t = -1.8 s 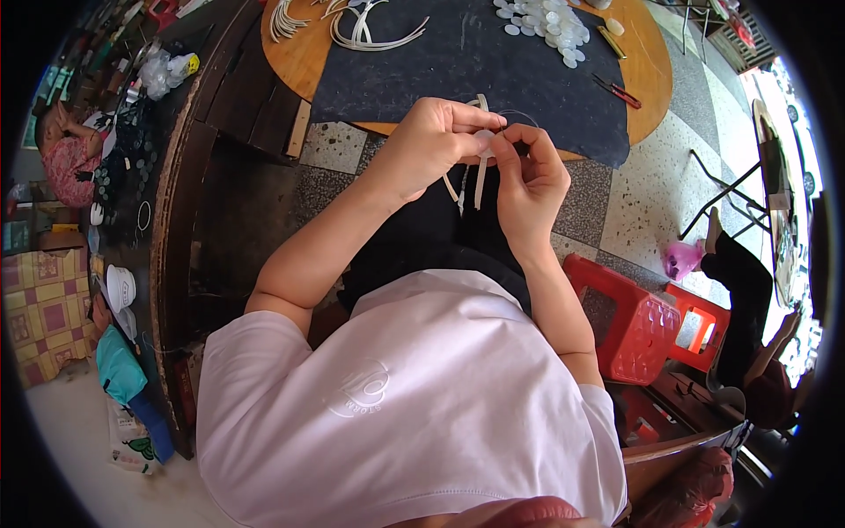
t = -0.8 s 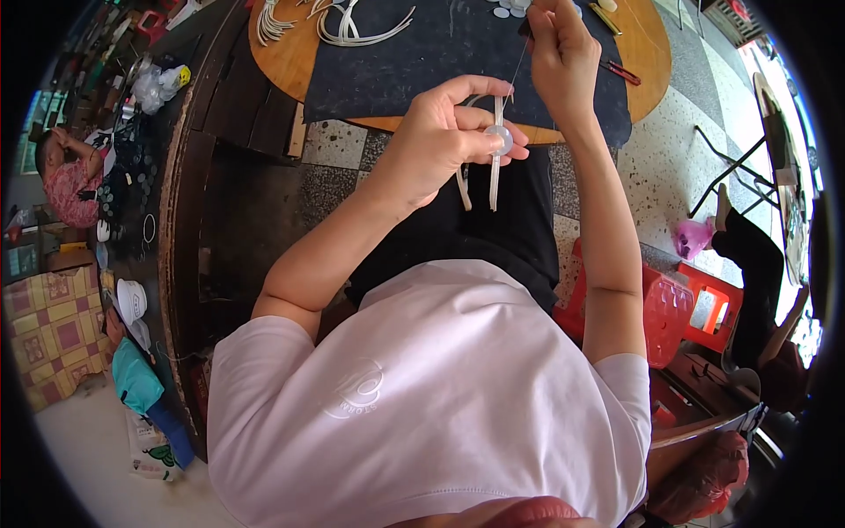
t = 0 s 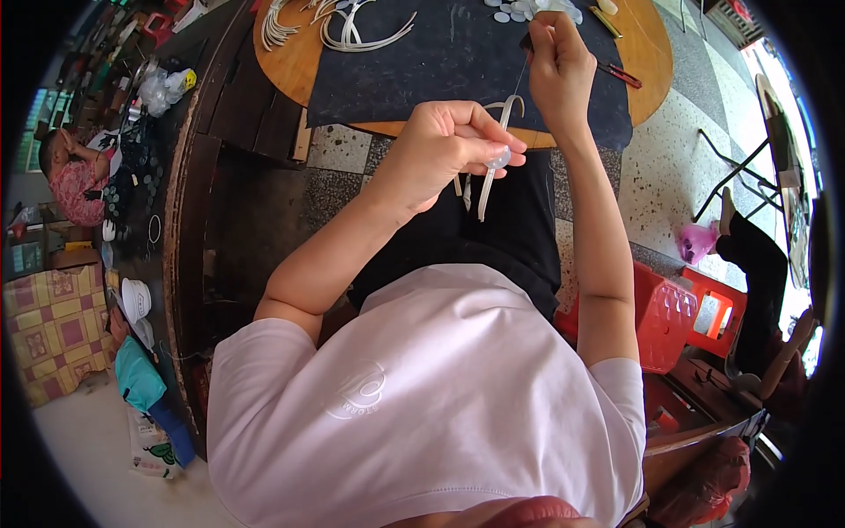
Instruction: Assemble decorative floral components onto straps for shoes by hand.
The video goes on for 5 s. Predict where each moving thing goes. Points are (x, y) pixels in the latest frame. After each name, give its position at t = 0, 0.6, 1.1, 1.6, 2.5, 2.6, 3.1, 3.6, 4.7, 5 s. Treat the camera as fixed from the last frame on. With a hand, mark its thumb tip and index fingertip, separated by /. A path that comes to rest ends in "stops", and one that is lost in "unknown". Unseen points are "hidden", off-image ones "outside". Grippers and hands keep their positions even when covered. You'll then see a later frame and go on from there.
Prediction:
cream Y-shaped sandal strap: (504, 121) (498, 131) (480, 133) (468, 119) (479, 107) (481, 106) (519, 146) (517, 178) (507, 196) (507, 194)
translucent white petal disc: (498, 157) (495, 154) (478, 156) (466, 146) (471, 158) (470, 157) hidden hidden hidden hidden
sewing needle with white thread: (535, 18) (558, 17) (612, 25) (498, 160) (488, 155) (488, 156) hidden hidden hidden hidden
left hand: (502, 145)/(510, 141) (503, 153)/(512, 129) (487, 157)/(496, 119) (473, 149)/(485, 104) (474, 158)/(493, 117) (472, 157)/(496, 117) (487, 189)/(512, 155) (489, 205)/(509, 181) (487, 216)/(509, 197) (488, 217)/(513, 199)
right hand: (536, 24)/(531, 26) (563, 19)/(559, 31) (618, 37)/(612, 31) (518, 182)/(512, 174) (508, 177)/(497, 157) (507, 177)/(497, 158) (487, 177)/(487, 177) (494, 185)/(496, 197) (491, 201)/(502, 186) (491, 194)/(500, 176)

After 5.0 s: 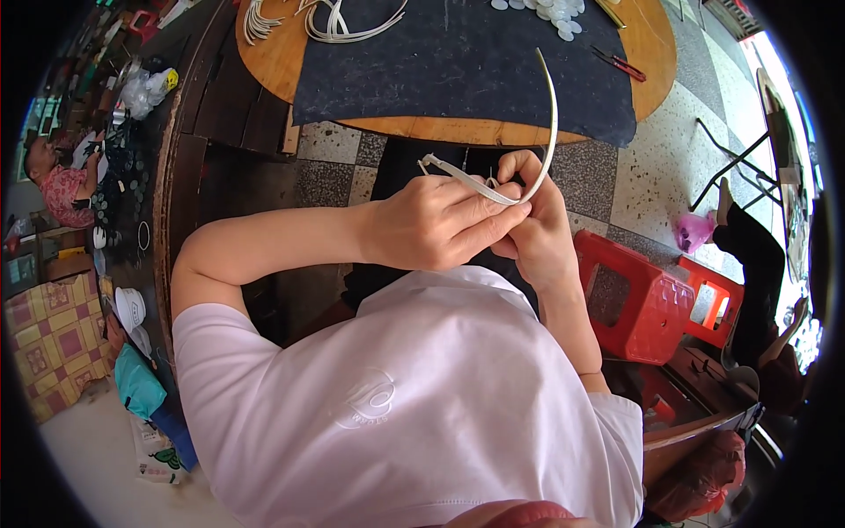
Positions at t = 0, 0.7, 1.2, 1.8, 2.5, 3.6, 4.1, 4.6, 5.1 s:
cream Y-shaped sandal strap: (510, 201) (509, 197) (517, 191) (514, 159) (482, 143) (479, 131) (453, 86) (424, 137) (228, 23)
translucent white petal disc: hidden hidden hidden hidden hidden (478, 177) (469, 146) hidden hidden
sewing needle with white thread: hidden hidden hidden hidden hidden hidden hidden (534, 127) (721, 220)
left hand: (489, 225)/(516, 207) (486, 217)/(516, 200) (477, 196)/(512, 184) (475, 192)/(489, 191) (479, 187)/(481, 164) (475, 184)/(482, 148) (461, 154)/(454, 110) (437, 215)/(434, 173) (216, 42)/(213, 7)
right hand: (492, 201)/(502, 182) (494, 190)/(499, 191) (493, 192)/(498, 171) (514, 161)/(504, 160) (507, 139)/(497, 152) (499, 143)/(487, 152) (512, 107)/(498, 114) (543, 124)/(539, 126) (722, 239)/(725, 226)

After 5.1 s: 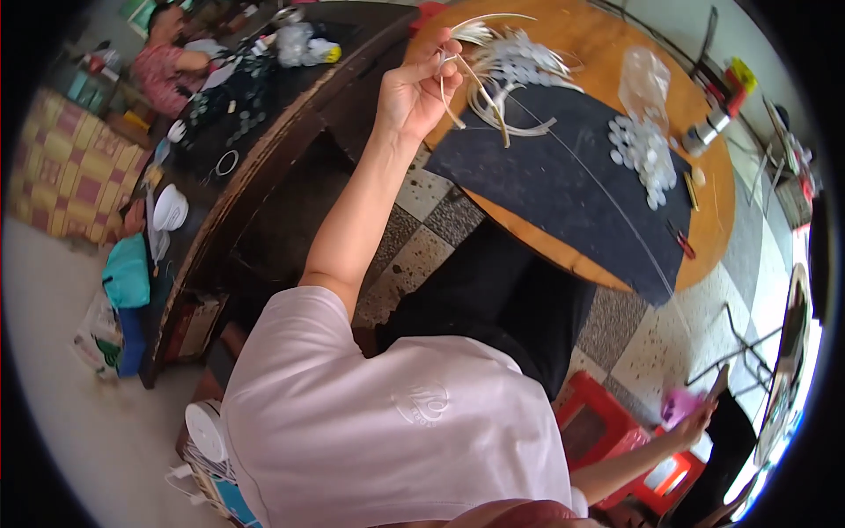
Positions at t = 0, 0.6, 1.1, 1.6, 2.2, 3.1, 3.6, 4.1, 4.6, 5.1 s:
cream Y-shaped sandal strap: (456, 59) (315, 81) (551, 185) (581, 228) (601, 269) (586, 268) (582, 237) (494, 149) (509, 146) (533, 149)
translucent white petal disc: hidden hidden (548, 204) (566, 257) (577, 290) (570, 279) (569, 263) (488, 171) (513, 174) (535, 177)
sewing needle with white thread: (712, 399) hidden hidden (594, 247) (635, 244) (668, 237) (643, 270) (708, 255) (699, 188) hidden
left hand: (440, 67)/(451, 36) (312, 58)/(321, 51) (537, 214)/(567, 175) (556, 275)/(600, 242) (567, 301)/(600, 279) (571, 287)/(596, 265) (562, 251)/(582, 231) (481, 158)/(494, 139) (496, 161)/(510, 147) (531, 174)/(549, 157)
right hand: (705, 415)/(712, 405) (707, 453)/(709, 451) (702, 346)/(704, 342) (601, 262)/(594, 265) (632, 251)/(628, 253) (662, 240)/(657, 241) (643, 271)/(641, 272) (709, 255)/(707, 255) (689, 206)/(685, 200) (696, 200)/(690, 190)

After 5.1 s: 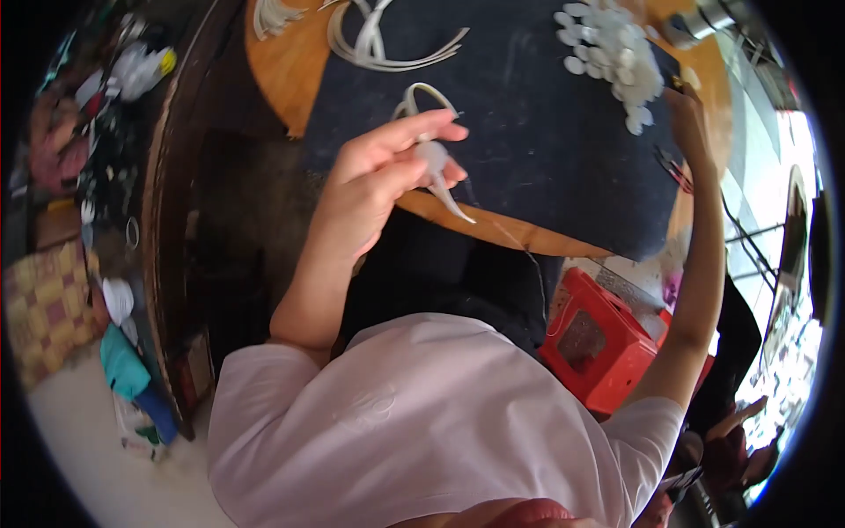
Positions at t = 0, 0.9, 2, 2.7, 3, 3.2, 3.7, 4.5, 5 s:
cream Y-shaped sandal strap: (416, 116) (475, 216) (466, 274) (495, 288) (495, 323) (507, 324) (509, 327) (507, 307) (509, 309)
translucent white petal disc: (430, 160) (468, 246) (431, 317) (466, 328) (475, 350) (482, 356) (485, 366) (483, 349) (483, 350)
sewing needle with white thread: hidden hidden (459, 314) (479, 300) hidden hidden hidden hidden hidden
left hand: (422, 161)/(448, 116) (456, 247)/(489, 193) (426, 321)/(451, 273) (455, 326)/(505, 289) (468, 342)/(517, 326) (472, 346)/(524, 339) (474, 347)/(525, 354) (480, 344)/(520, 326) (477, 346)/(519, 333)
right hand: (676, 101)/(667, 89) (621, 253)/(616, 249) (481, 331)/(472, 325) (486, 303)/(481, 298) (490, 327)/(472, 325) (506, 338)/(477, 340) (515, 350)/(488, 352) (502, 329)/(481, 341) (506, 334)/(485, 345)

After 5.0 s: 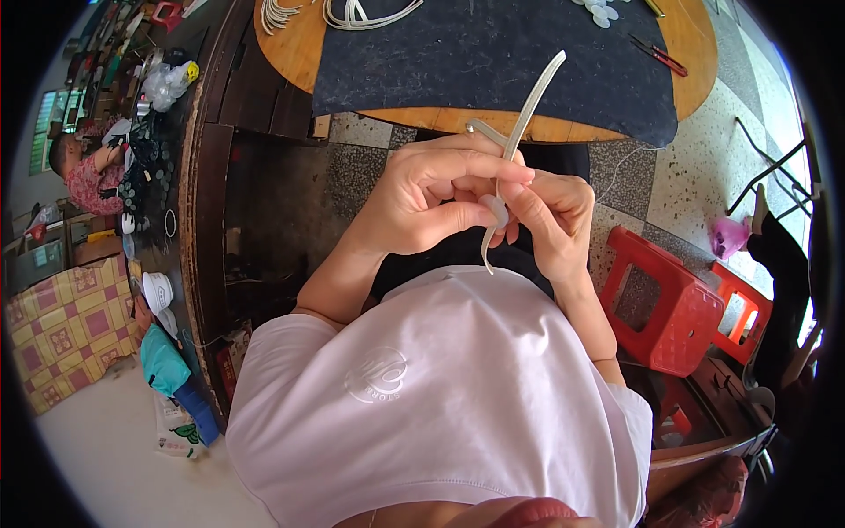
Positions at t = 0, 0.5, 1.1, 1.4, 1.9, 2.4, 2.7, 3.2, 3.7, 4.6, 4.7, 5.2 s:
cream Y-shaped sandal strap: (507, 156) (502, 154) (508, 140) (469, 220) (520, 145) (303, 82) (168, 165) (351, 80) (391, 59) (380, 56) (380, 56) (387, 43)
translucent white petal disc: (492, 211) (494, 193) (479, 181) (481, 183) (498, 199) (281, 128) (303, 125) (351, 119) (396, 87) (388, 83) (389, 82) (405, 66)
sewing needle with white thread: hidden hidden (492, 168) (491, 175) (504, 178) (786, 298) (767, 367) (688, 114) hidden hidden hidden hidden
left hand: (488, 215)/(524, 176) (493, 194)/(525, 148) (499, 189)/(522, 138) (501, 195)/(526, 149) (504, 187)/(534, 165) (285, 118)/(308, 107) (165, 183)/(170, 181) (352, 114)/(373, 93) (396, 87)/(411, 68) (386, 81)/(398, 65) (386, 80)/(398, 64) (386, 68)/(407, 45)
right hand: (511, 183)/(494, 209) (510, 164)/(495, 181) (514, 179)/(514, 165) (509, 178)/(508, 170) (526, 179)/(526, 174) (789, 323)/(792, 320) (772, 382)/(770, 376) (692, 116)/(690, 112) (625, 38)/(619, 30) (608, 43)/(611, 36) (609, 41)/(611, 34) (607, 35)/(611, 23)

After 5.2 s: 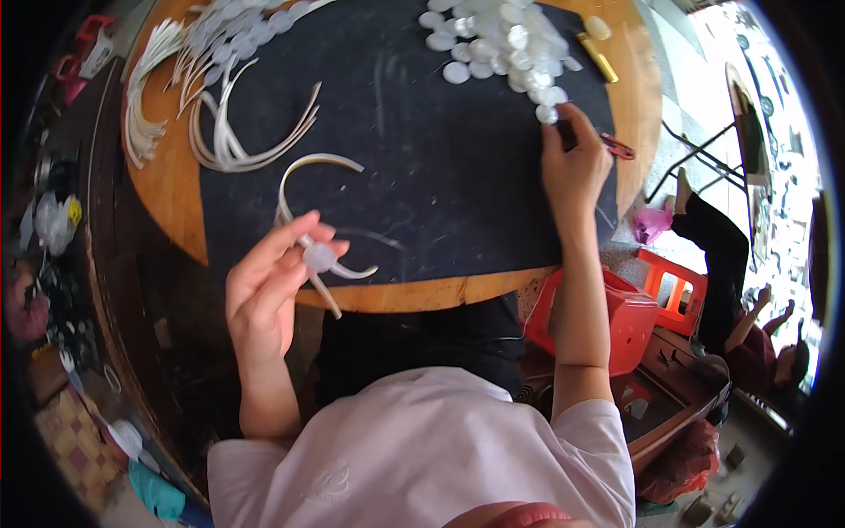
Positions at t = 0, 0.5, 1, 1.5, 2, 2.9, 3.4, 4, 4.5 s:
cream Y-shaped sandal strap: (288, 222) (330, 232) (392, 293) (436, 334) (448, 333) (450, 366) (459, 356) (463, 358) (535, 344)
translucent white petal disc: (318, 257) (346, 258) (402, 347) (417, 375) (431, 365) (459, 346) (456, 371) (461, 372) hidden
translucent white petal disc: (547, 115) (563, 103) (464, 317) (469, 379) (477, 383) hidden hidden (541, 400) hidden
sewing needle with white thread: hidden hidden hidden hidden hidden (493, 318) (518, 329) (566, 336) (543, 369)
left hand: (296, 268)/(313, 215) (323, 262)/(353, 213) (419, 330)/(431, 308) (459, 356)/(454, 350) (461, 357)/(460, 356) (483, 340)/(489, 320) (464, 380)/(484, 342) (472, 373)/(488, 346) (536, 378)/(536, 365)
right hand: (558, 126)/(564, 108) (580, 111)/(575, 86) (502, 290)/(479, 291) (490, 352)/(467, 349) (492, 352)/(475, 348) (504, 324)/(493, 328) (530, 334)/(516, 338) (555, 345)/(545, 344) (549, 368)/(545, 372)

